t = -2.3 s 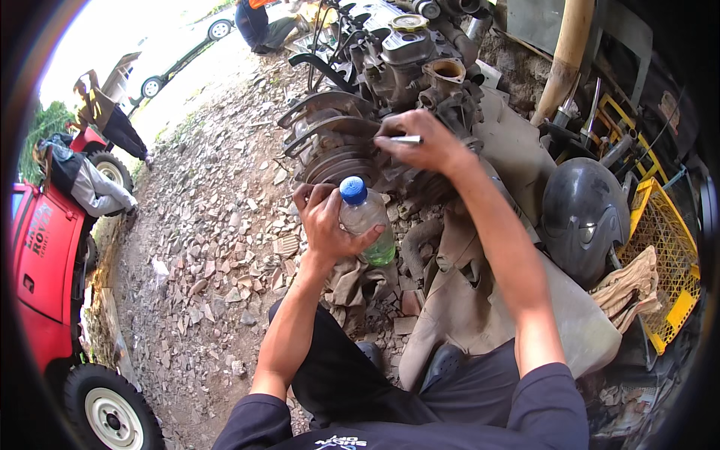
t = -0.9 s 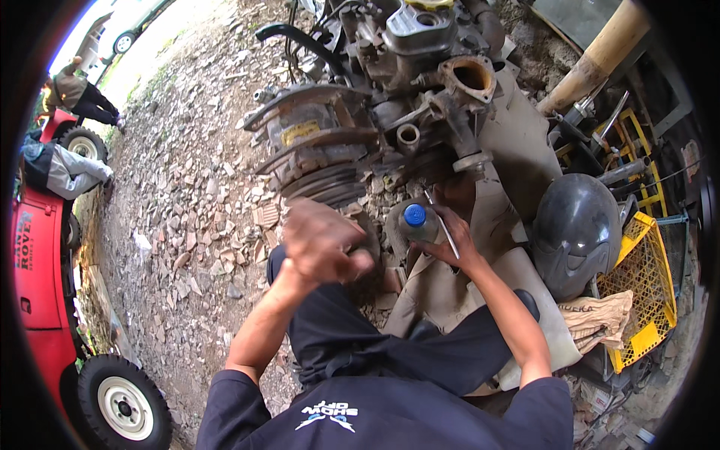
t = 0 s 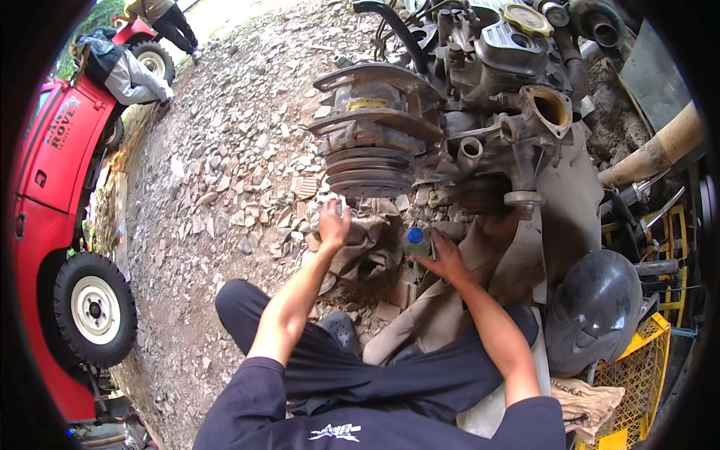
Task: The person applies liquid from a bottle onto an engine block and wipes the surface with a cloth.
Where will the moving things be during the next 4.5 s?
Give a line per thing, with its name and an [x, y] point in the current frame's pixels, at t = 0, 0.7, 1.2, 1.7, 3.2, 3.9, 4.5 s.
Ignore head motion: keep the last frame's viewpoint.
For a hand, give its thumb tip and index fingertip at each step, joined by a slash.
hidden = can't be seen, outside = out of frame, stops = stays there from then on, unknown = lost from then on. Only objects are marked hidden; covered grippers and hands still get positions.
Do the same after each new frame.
clear plastic bottle with blue cap: [417, 247] [418, 242] [411, 234] [430, 227] stops
dirty white and brown cloth: [358, 245] [359, 239] [349, 246] [414, 260] [405, 224] [404, 215] [402, 265]
left hand: [347, 207]/[340, 202] [322, 186]/[333, 185] [315, 213]/[328, 212] [461, 141]/[459, 128] [417, 123]/[454, 80] [395, 120]/[401, 88] [438, 239]/[443, 240]
right hand: [414, 258]/[428, 229] [416, 257]/[431, 226] [416, 251]/[424, 217] [432, 246]/[443, 213] [436, 244]/[449, 213] [437, 247]/[451, 214] [431, 250]/[445, 217]

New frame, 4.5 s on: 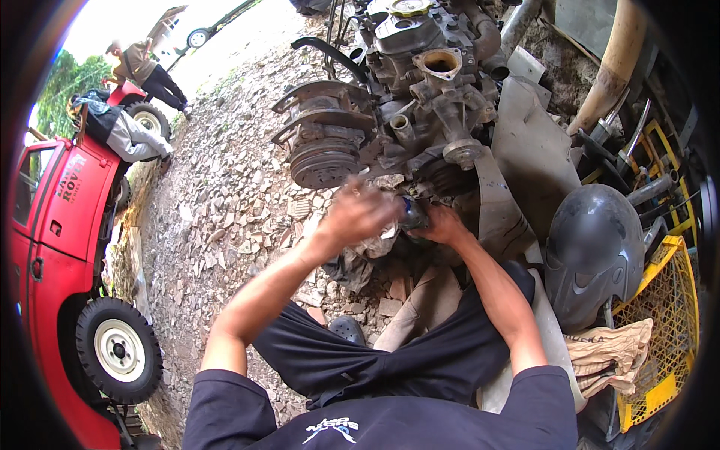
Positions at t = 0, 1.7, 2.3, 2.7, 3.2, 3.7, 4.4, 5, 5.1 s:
clear plastic bottle with blue cap: [412, 214] [418, 213] [411, 216] [421, 228] [426, 221] [427, 223] [423, 230] [438, 225] [436, 225]
dirty white and brown cloth: [366, 234] [366, 206] [358, 207] [357, 208] [353, 205] [354, 207] [333, 179] [339, 176] [337, 173]
left hand: [396, 208]/[399, 206] [394, 166]/[366, 145] [397, 163]/[370, 140] [412, 161]/[385, 142] [408, 154]/[387, 131] [391, 157]/[391, 155] [290, 96]/[280, 100] [299, 118]/[307, 111] [305, 116]/[315, 107]
right hand: [412, 233]/[420, 202] [420, 231]/[428, 200] [414, 234]/[421, 205] [415, 238]/[422, 214] [423, 235]/[429, 204] [426, 239]/[432, 213] [427, 243]/[429, 215] [436, 239]/[449, 211] [435, 238]/[449, 209]

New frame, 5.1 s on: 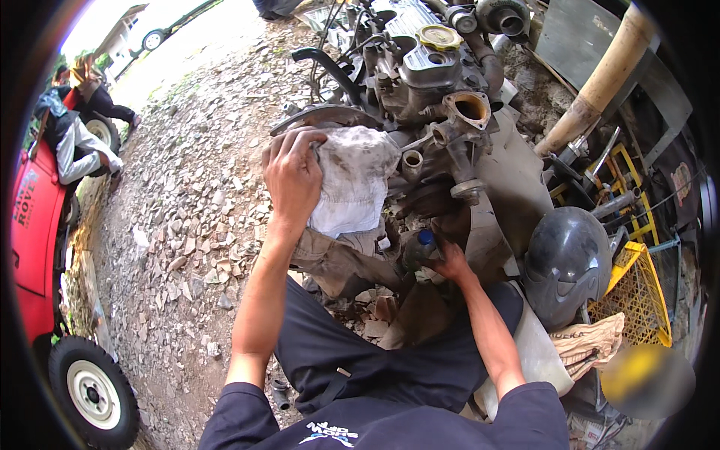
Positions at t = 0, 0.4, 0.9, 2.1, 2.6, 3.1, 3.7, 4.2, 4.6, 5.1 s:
clear plastic bottle with blue cap: [421, 249] [423, 258] [430, 240] [419, 253] [443, 294] [625, 284] [645, 315] [83, 179] [60, 118] [135, 13]
dirty white and brown cloth: [349, 214] [345, 221] [350, 219] [360, 211] [347, 208] [421, 282] outside [78, 267] [61, 182] [127, 27]
slim silver metal wrench: hidden hidden hidden hidden [478, 302] [658, 284] [680, 276] [103, 144] [72, 90] [150, 0]
left hand: [310, 147]/[323, 137] [363, 154]/[351, 140] [367, 158]/[353, 141] [369, 142]/[362, 141] [315, 182]/[303, 195] [460, 349]/[437, 367] outside [68, 199]/[84, 243] [71, 132]/[81, 146] [141, 10]/[138, 18]
right hand: [421, 262]/[432, 233] [427, 273]/[443, 244] [432, 255]/[449, 222] [421, 271]/[438, 241] [431, 325]/[462, 287] [613, 353]/[642, 261] [630, 410]/[654, 247] [57, 224]/[130, 127] [50, 133]/[79, 86] [119, 29]/outside

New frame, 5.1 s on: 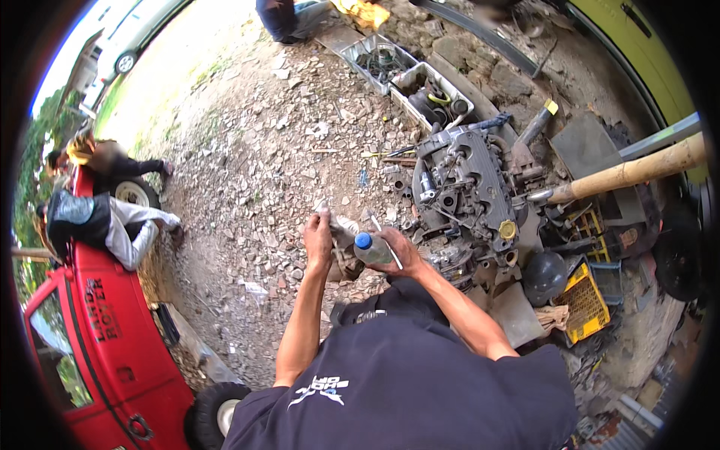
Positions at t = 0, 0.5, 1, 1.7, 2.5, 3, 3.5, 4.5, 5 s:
clear plastic bottle with blue cap: [372, 250] [374, 140] [365, 73] [369, 72] [410, 301] [449, 393] [521, 366] [557, 289] [556, 275]
dirty white and brown cloth: [342, 242] [405, 108] [384, 75] [383, 64] [433, 286] [435, 379] [537, 349] [571, 267] [571, 263]
slim silver metal wrench: [388, 245] [387, 154] [366, 85] [366, 85] [394, 320] [432, 406] [516, 383] [568, 297] [577, 266]
left hand: [327, 211]/[334, 222] [373, 97]/[381, 107] [362, 47]/[372, 52] [356, 79]/[380, 70] [445, 242]/[418, 243] [478, 334]/[465, 324] [522, 348]/[527, 331] [563, 295]/[553, 274] [567, 277]/[556, 263]
right hand: [370, 267]/[374, 234] [366, 151]/[383, 122] [352, 79]/[371, 68] [353, 76]/[379, 76] [403, 289]/[416, 315] [449, 389]/[450, 404] [517, 363]/[527, 368] [567, 291]/[567, 278] [576, 264]/[576, 260]

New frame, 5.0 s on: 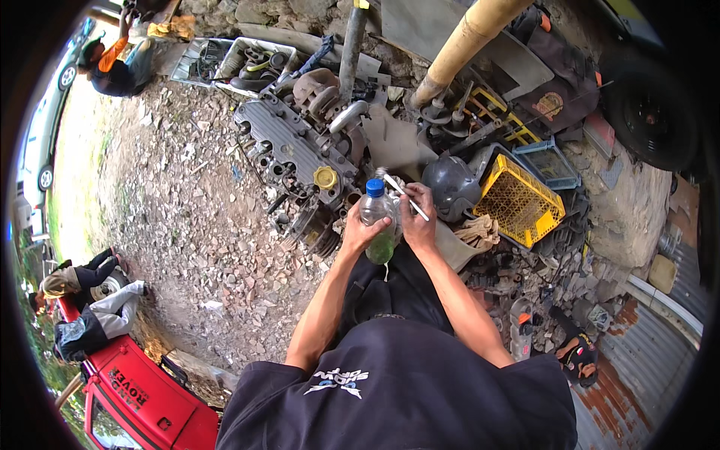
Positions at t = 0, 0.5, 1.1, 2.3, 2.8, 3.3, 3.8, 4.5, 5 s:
clear plastic bottle with blue cap: [378, 220] [364, 216] [385, 189] [340, 286] [334, 321] [297, 313] [330, 299] [345, 297] [363, 296]
dirty white and brown cloth: [394, 197] [385, 193] [400, 173] [351, 267] [345, 291] [322, 296] [341, 281] [364, 286] [385, 291]
slim silver metal wrench: [407, 197] [377, 198] [391, 178] [354, 277] [347, 312] [312, 303] [345, 296] [361, 294] [380, 292]
dark gray motorcycle helmet: [450, 188] [450, 188] [450, 188] [450, 188] [450, 188] [450, 188] [417, 242] [428, 252] [512, 210]
beige floor mat: [394, 146] [394, 146] [391, 151] [388, 230] [387, 271] [386, 278] [395, 275] stops
left hand: [390, 221]/[381, 200] [372, 213]/[359, 195] [394, 190]/[381, 179] [348, 288]/[340, 274] [339, 323]/[331, 308] [300, 313]/[296, 301] [336, 302]/[330, 287] [353, 298]/[348, 285] [371, 295]/[365, 283]
right hand: [401, 196]/[406, 188] [395, 197]/[384, 189] [376, 138]/[392, 114] [409, 282]/[406, 275] [405, 321]/[411, 316] [396, 305]/[406, 299] [392, 261]/[421, 261] [430, 292]/[432, 287] [415, 291]/[417, 281]

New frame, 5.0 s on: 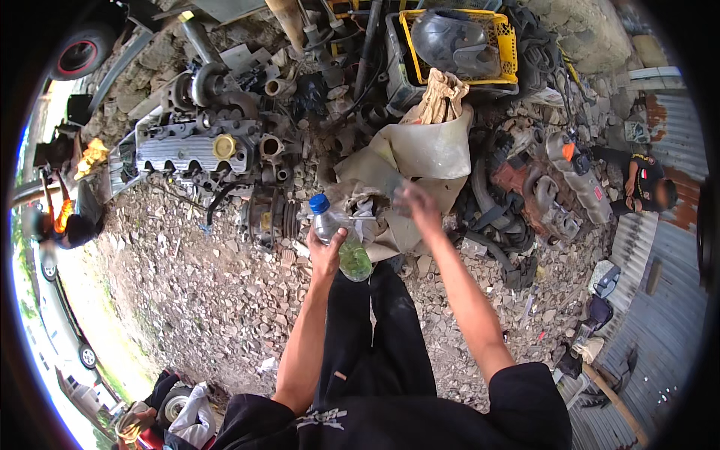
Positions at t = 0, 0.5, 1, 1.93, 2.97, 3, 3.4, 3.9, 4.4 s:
clear plastic bottle with blue cap: [340, 237] [384, 280] [348, 283] [235, 169] [170, 7] [170, 8] [173, 18] [196, 46] [190, 74]
dirty white and brown cloth: [362, 214] [369, 247] [371, 249] [231, 145] [200, 69] [199, 68] [198, 56] [200, 84] [214, 96]
slim silver metal wrench: [358, 219] [409, 255] [338, 229] [194, 173] [190, 90] [189, 87] [198, 58] [212, 44] [223, 47]
left hand: [344, 229]/[335, 222] [399, 277]/[376, 248] [360, 276]/[335, 249] [186, 189]/[215, 159] [160, 123]/[181, 103] [159, 121]/[180, 101] [173, 79]/[189, 68] [205, 29]/[204, 58] [191, 55]/[197, 81]
right hand: [406, 192]/[406, 184] [398, 277]/[392, 246] [365, 265]/[355, 243] [253, 197]/[229, 155] [178, 8]/[166, 12] [178, 8]/[167, 12] [180, 17]/[171, 24] [210, 30]/[182, 52] [217, 43]/[175, 66]

